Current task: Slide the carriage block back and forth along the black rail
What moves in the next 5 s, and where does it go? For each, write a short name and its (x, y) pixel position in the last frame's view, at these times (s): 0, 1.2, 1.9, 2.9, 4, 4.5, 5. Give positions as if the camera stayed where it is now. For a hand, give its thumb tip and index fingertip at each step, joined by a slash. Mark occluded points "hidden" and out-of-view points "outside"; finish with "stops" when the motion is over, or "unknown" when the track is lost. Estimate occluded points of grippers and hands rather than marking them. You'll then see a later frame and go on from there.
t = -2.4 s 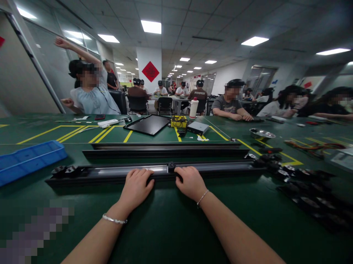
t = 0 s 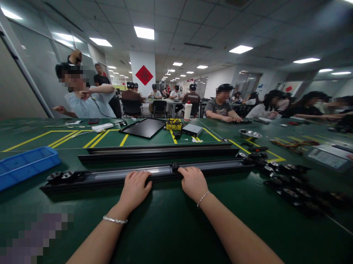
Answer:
small black carriage block: (175, 167) (176, 167) (178, 167) (180, 167) stops
left hand: (150, 181)/(151, 176) (149, 179)/(151, 174) (152, 185)/(158, 173) stops
right hand: (185, 177)/(178, 173) (185, 175)/(181, 173) (186, 176)/(182, 172) (188, 175)/(184, 172) stops

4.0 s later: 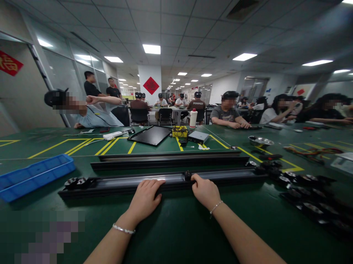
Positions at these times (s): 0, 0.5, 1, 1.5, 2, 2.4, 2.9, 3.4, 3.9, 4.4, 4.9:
small black carriage block: (188, 175) (188, 175) (189, 175) (190, 175) (191, 175) (190, 175) (192, 175) (192, 175) stops
right hand: (197, 183)/(192, 181) (197, 184)/(193, 181) (198, 184)/(194, 181) (199, 183)/(195, 181) (199, 183)/(195, 181) (199, 182)/(195, 181) (200, 181)/(196, 181) (201, 181)/(197, 181) stops

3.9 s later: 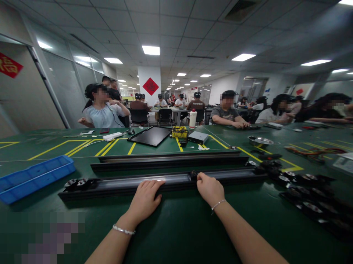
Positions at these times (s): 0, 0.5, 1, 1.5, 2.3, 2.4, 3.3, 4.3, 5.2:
small black carriage block: (194, 175) (194, 175) (195, 175) (194, 176) (196, 175) (196, 175) (200, 175) (207, 174) (212, 174)
right hand: (202, 180)/(198, 182) (202, 180)/(199, 182) (203, 183)/(199, 180) (201, 195)/(199, 178) (206, 190)/(201, 178) (206, 190)/(202, 178) (211, 189)/(205, 178) (219, 189)/(212, 178) (224, 190)/(217, 177)

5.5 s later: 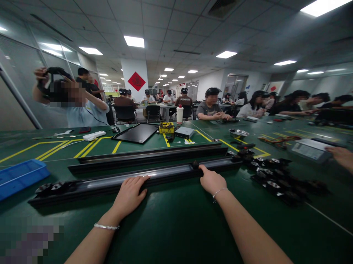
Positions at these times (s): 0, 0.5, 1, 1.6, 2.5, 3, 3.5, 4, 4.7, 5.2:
small black carriage block: (195, 166) (197, 165) (198, 165) (199, 164) (200, 165) (203, 164) (205, 163) (207, 163) stops
right hand: (205, 178)/(200, 168) (207, 177)/(201, 168) (208, 177)/(203, 168) (209, 177)/(203, 167) (211, 177)/(205, 167) (212, 176)/(207, 167) (214, 176)/(209, 167) (215, 175)/(212, 166) stops

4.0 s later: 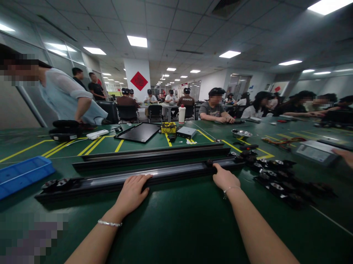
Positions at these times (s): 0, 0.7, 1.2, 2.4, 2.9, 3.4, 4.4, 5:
small black carriage block: (209, 164) (211, 163) (211, 163) (216, 162) (218, 163) (218, 162) (220, 163) (221, 162)
right hand: (218, 176)/(214, 166) (218, 174)/(215, 166) (219, 174)/(216, 166) (222, 173)/(221, 165) (223, 173)/(222, 165) (224, 173)/(222, 164) (224, 172)/(225, 165) (225, 172)/(226, 165)

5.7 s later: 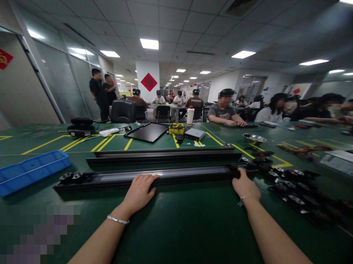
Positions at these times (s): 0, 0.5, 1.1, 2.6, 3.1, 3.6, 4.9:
small black carriage block: (234, 168) (236, 167) (238, 168) (241, 167) (242, 167) stops
right hand: (236, 177)/(238, 170) (238, 177)/(241, 170) (240, 178)/(243, 170) (242, 178)/(245, 170) (243, 177)/(247, 170) stops

